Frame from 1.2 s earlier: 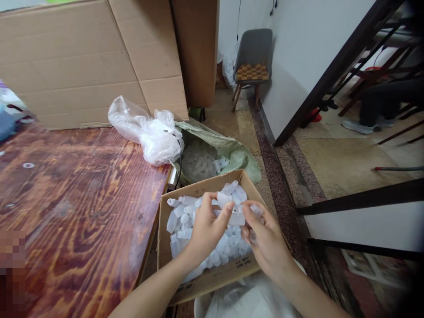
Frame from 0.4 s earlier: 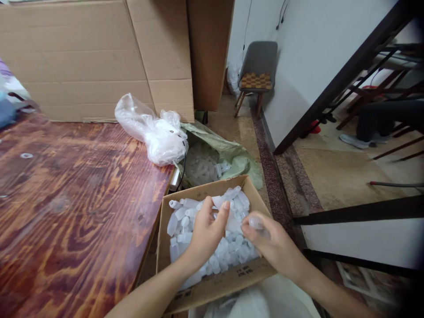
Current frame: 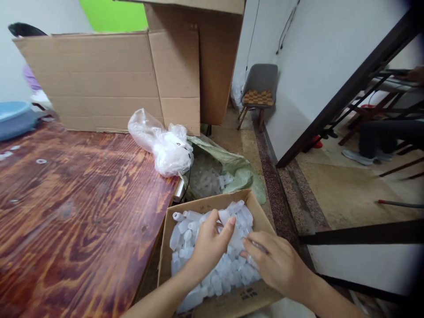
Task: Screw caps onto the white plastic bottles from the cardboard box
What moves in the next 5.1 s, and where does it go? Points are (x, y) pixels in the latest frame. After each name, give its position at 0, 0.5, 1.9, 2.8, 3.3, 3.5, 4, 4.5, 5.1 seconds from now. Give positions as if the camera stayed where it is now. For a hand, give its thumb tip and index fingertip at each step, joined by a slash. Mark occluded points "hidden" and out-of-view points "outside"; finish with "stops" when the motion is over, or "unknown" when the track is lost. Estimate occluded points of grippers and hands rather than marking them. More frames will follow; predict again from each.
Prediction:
white plastic bottle: hidden hidden hidden (225, 179) (245, 227) (244, 223) (248, 234) (261, 253) hidden
handful of translucent bottle caps: (260, 247) (258, 253) hidden hidden (280, 232) (285, 239) (300, 240) (306, 273) (304, 240)
left hand: (234, 218)/(224, 230) (231, 213)/(229, 231) (228, 210)/(225, 222) (229, 184)/(222, 180) (248, 230)/(240, 227) (243, 215)/(236, 225) (239, 220)/(236, 243) (252, 231)/(249, 257) (239, 247)/(235, 239)
right hand: (247, 252)/(241, 246) (247, 254)/(236, 250) (245, 245)/(238, 231) (256, 215)/(247, 213) (263, 221)/(258, 218) (266, 232)/(262, 225) (281, 239)/(267, 228) (279, 262)/(270, 253) (299, 235)/(287, 232)

